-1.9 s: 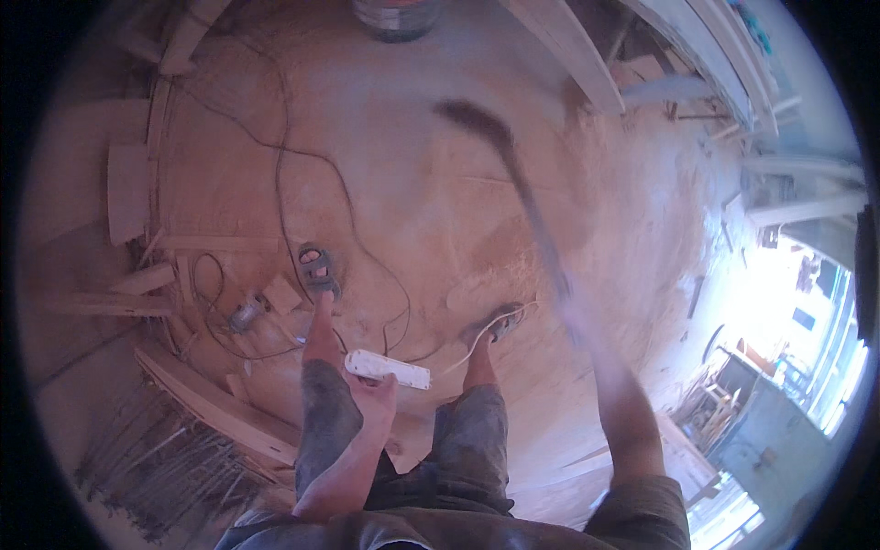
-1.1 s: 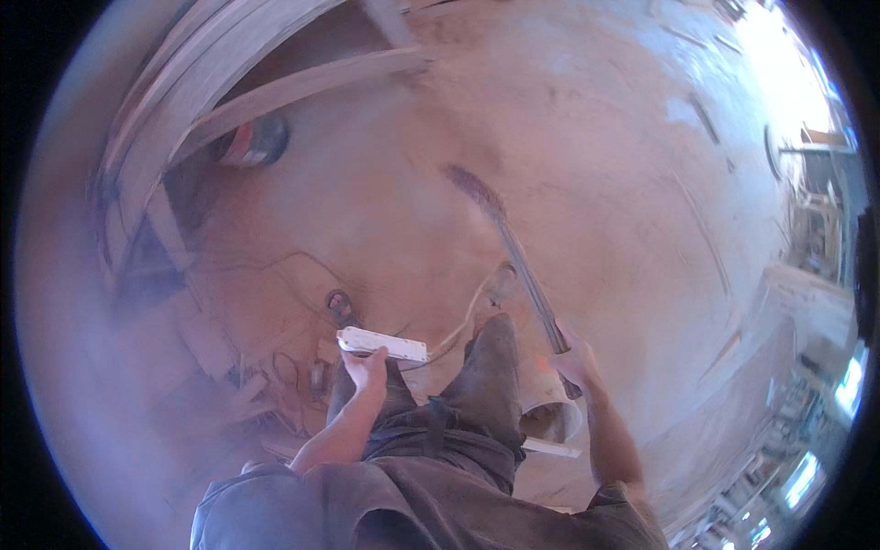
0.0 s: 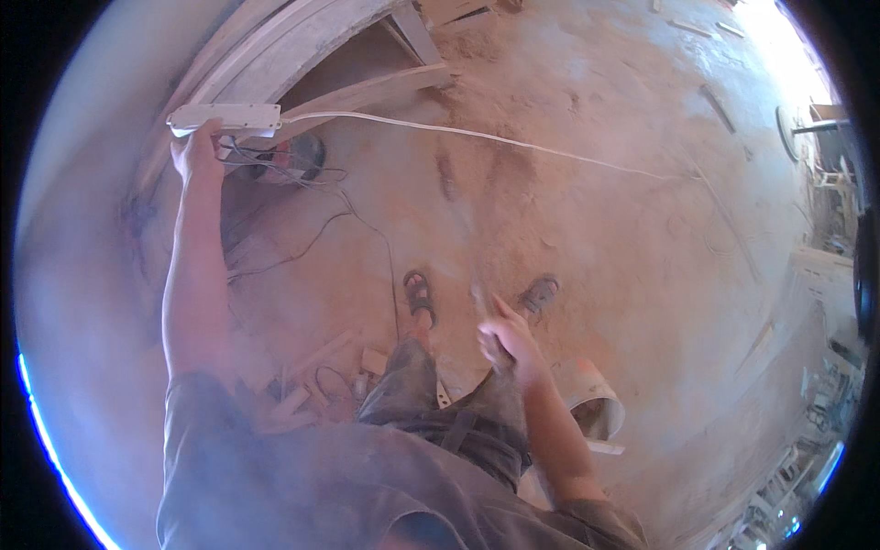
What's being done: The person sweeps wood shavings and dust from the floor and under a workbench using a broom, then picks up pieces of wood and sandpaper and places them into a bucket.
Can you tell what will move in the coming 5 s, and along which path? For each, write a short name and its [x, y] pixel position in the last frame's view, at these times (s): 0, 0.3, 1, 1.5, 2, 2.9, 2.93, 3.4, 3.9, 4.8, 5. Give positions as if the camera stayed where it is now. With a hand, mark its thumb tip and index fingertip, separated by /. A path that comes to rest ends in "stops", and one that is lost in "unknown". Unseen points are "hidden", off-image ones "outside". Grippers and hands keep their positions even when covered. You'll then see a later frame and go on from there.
straw broom: [470, 254] [441, 185] [558, 233] [460, 195] [507, 251] [573, 266] [572, 275] [603, 293] [611, 312] [615, 325] [613, 324]
white power strip: [225, 118] [228, 119] [256, 157] [324, 142] [363, 135] [391, 129] stops
white power cord: [467, 133] [451, 113] [463, 126] [444, 134] [591, 163] stops
grooved wooden block: hidden hidden hidden hidden hidden [589, 174] [589, 174] [592, 181] [575, 216] [620, 287] [628, 281]
thin flat wooden strip: hidden hidden hidden hidden hidden [641, 259] [641, 259] hidden hidden hidden [656, 277]
black power cables: [330, 199] [335, 186] [353, 168] [368, 163] [398, 175] [418, 152] stops
left hand: [218, 122]/[200, 120] [218, 122]/[210, 119] [246, 161]/[245, 165] [316, 143]/[315, 146] [353, 141]/[355, 145] [514, 240]/[510, 229] [511, 242]/[507, 230] [569, 183]/[576, 173] [561, 204]/[572, 198] [607, 299]/[601, 285] [614, 300]/[607, 295]
right hand: [483, 326]/[488, 301] [465, 203]/[461, 208] [544, 284]/[546, 278] [458, 247]/[472, 242] [429, 315]/[468, 321] [515, 331]/[541, 327] [512, 340]/[538, 337] [546, 317]/[555, 327] [569, 337]/[568, 341] [590, 339]/[580, 342] [593, 340]/[572, 344]

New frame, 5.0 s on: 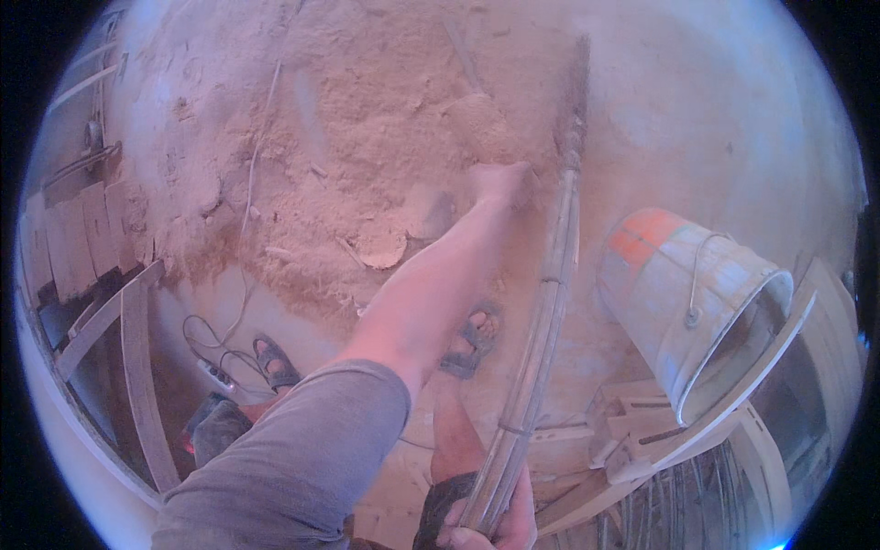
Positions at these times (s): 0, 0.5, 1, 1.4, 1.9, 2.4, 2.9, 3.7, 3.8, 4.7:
straw broom: [553, 282] [531, 298] [481, 315] [277, 364] [157, 352] [198, 372] [169, 381] [246, 443] [270, 446] [106, 280]
white power cord: [261, 131] [273, 120] [286, 110] [146, 192] [51, 272] [53, 317] [71, 286] [121, 263] [107, 295] hidden
grooved wooden block: [484, 131] [350, 225] [262, 250] [115, 340] hidden hidden [59, 401] [104, 395] [95, 399] hidden
thin flat wooden strip: [465, 66] [293, 147] [217, 207] [47, 327] hidden hidden hidden [58, 380] [56, 389] hidden
left hand: [529, 167]/[517, 172] [381, 247]/[379, 234] [283, 265]/[279, 257] [157, 344]/[157, 327] [67, 389]/[66, 371] [73, 407]/[73, 390] [77, 400]/[77, 382] [119, 387]/[124, 376] [116, 398]/[118, 387] [64, 413]/[78, 395]
right hand: [473, 517]/[503, 455] [451, 499]/[508, 448] [430, 495]/[486, 446] outside/[342, 531] [177, 393]/[187, 392] [244, 469]/[248, 460] [195, 437]/[206, 424] [287, 522]/[307, 491] [315, 519]/[325, 507] [110, 288]/[113, 293]

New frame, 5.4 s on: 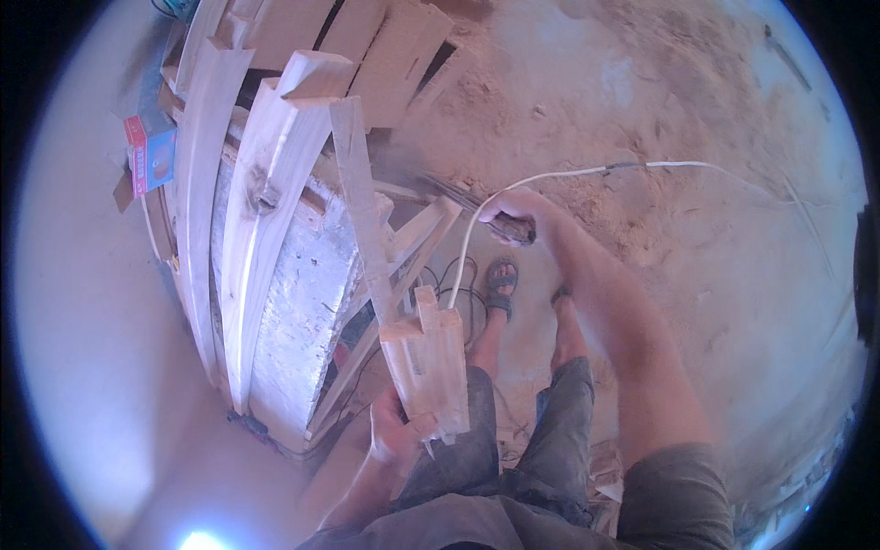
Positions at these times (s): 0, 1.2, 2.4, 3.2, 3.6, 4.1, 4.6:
straw broom: [461, 199] [456, 238] [559, 130] [537, 163] [513, 226] [580, 165] [548, 177]
white power cord: [571, 173] [601, 211] [603, 177] [593, 219] [578, 214] [591, 212] [580, 189]
grooved wooden block: [428, 371] [436, 368] [446, 371] [468, 369] [451, 379] [461, 377] [458, 368]
thin flat wooden strip: [369, 247] [382, 236] [396, 237] [424, 237] [408, 256] [423, 249] [420, 239]
left hand: [434, 417]/[428, 372] [437, 421]/[435, 365] [440, 426]/[449, 374] [456, 423]/[465, 376] [443, 432]/[451, 386] [448, 430]/[458, 380] [450, 418]/[456, 368]
right hand: [489, 216]/[491, 222] [496, 295]/[488, 294] [558, 197]/[569, 152] [534, 262]/[554, 218] [553, 340]/[561, 287] [599, 272]/[606, 243] [575, 256]/[580, 217]

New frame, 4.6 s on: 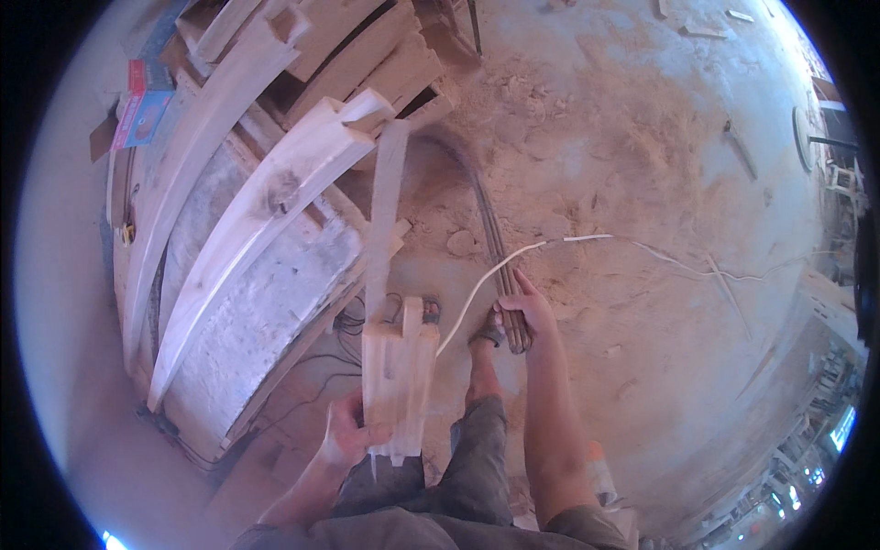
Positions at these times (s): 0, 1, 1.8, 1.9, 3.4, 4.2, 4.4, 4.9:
straw broom: [490, 231] [542, 255] [527, 381] [510, 405] [409, 356] [517, 352] [564, 383] [514, 380]
white power cord: [523, 249] [526, 247] [533, 318] [525, 328] [495, 395] [529, 384] [554, 391] [523, 313]
grooved wooden block: [399, 386] [383, 400] [382, 427] [379, 429] [352, 459] [331, 432] [350, 430] [382, 304]
thin flat wooden strip: [378, 268] [356, 270] [353, 307] [351, 310] [322, 387] [276, 363] [293, 365] [351, 175]
left hand: [393, 430]/[395, 388] [385, 445]/[387, 403] [380, 477]/[384, 428] [378, 479]/[382, 429] [357, 491]/[363, 453] [331, 474]/[329, 426] [347, 475]/[344, 421] [378, 351]/[373, 302]
right hand: [503, 302]/[510, 269] [610, 357]/[594, 316] [512, 486]/[535, 445] [495, 491]/[518, 451] [426, 401]/[423, 382] [526, 405]/[521, 401] [562, 431]/[555, 429] [508, 443]/[506, 425]

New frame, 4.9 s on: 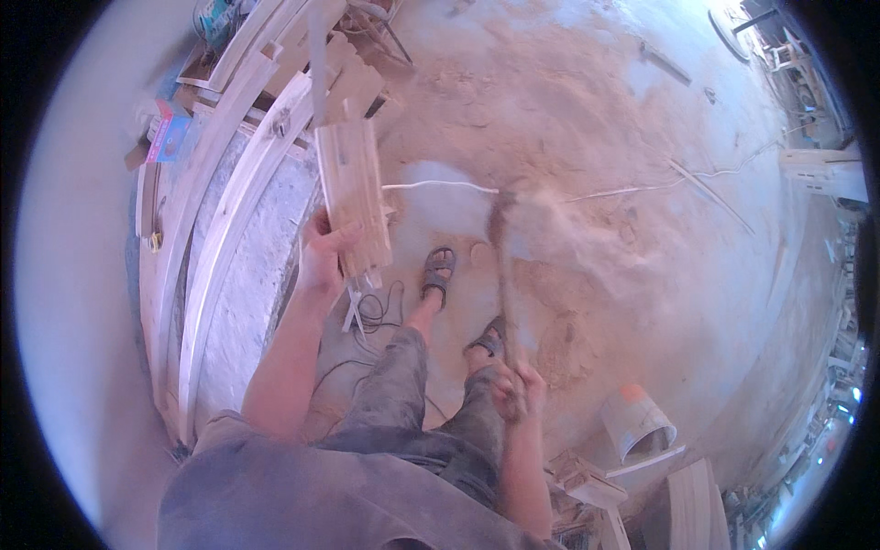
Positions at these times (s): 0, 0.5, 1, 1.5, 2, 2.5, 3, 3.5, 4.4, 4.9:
straw broom: [505, 296] [419, 192] [518, 222] [544, 296] [529, 232] outside [570, 21] [548, 38] [549, 7] [529, 52]
white power cord: [461, 184] [451, 86] [480, 85] [473, 120] [571, 132] [522, 22] [458, 34] [466, 10] outside outside
grooved wooden block: [353, 197] [332, 100] [363, 85] [370, 138] [438, 165] [412, 110] [381, 83] [389, 77] [415, 50] [400, 48]
thin flat wooden strip: [320, 110] [301, 32] [339, 15] [356, 96] [421, 130] [387, 74] [323, 71] [338, 69] [401, 21] [406, 21]
left hand: [353, 228]/[350, 205] [334, 130]/[332, 107] [367, 114]/[363, 99] [382, 147]/[371, 143] [417, 176]/[409, 175] [399, 126]/[391, 123] [376, 96]/[368, 97] [396, 92]/[387, 93] [411, 59]/[400, 57] [394, 67]/[384, 60]
right hand: [517, 361]/[512, 347] [431, 233]/[423, 227] [559, 274]/[541, 275] [551, 371]/[551, 358] [548, 309]/[545, 284] [655, 6]/[653, 6] [601, 72]/[609, 52] [599, 58]/[595, 68] [560, 29]/[561, 23] [545, 93]/[555, 87]

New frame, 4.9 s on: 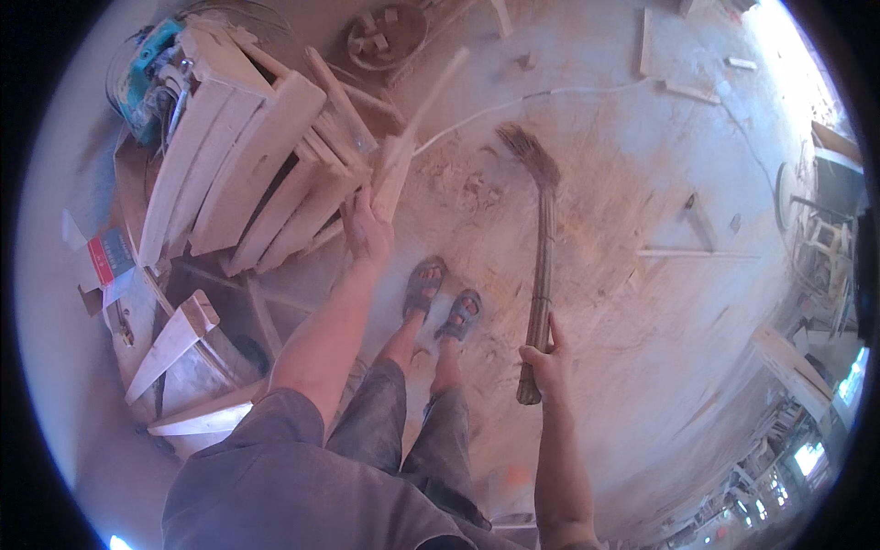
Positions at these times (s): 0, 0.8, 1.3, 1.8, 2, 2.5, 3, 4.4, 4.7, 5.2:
straw broom: [545, 254] [502, 329] [428, 286] [401, 334] [463, 349] [461, 262] [465, 326] [484, 386] [475, 453] [459, 483]
white power cord: [516, 100] [503, 121] [513, 137] [494, 137] [490, 139] [509, 136] [473, 137] [557, 117] stops
grooved wooden block: [389, 176] [347, 192] [359, 236] [370, 247] [365, 237] [381, 212] [378, 205] [426, 203] stops
thin flat wooden strip: [413, 126] [320, 142] [326, 180] [342, 180] [338, 167] [359, 151] [337, 161] [423, 328] [470, 333] [531, 327]
left hand: [373, 212]/[363, 193] [336, 228]/[320, 207] [341, 265]/[327, 241] [353, 266]/[343, 240] [350, 261]/[337, 237] [368, 230]/[359, 215] [367, 214]/[360, 204] [410, 351]/[412, 356] [462, 347]/[462, 351] [550, 322]/[548, 322]
right hand: [520, 351]/[544, 317] [504, 460]/[522, 420] [444, 334]/[435, 333] [410, 379]/[403, 368] [461, 406]/[456, 394] [473, 304]/[462, 299] [462, 406]/[454, 381] [457, 441]/[457, 423] [442, 503]/[448, 482] [409, 523]/[431, 512]

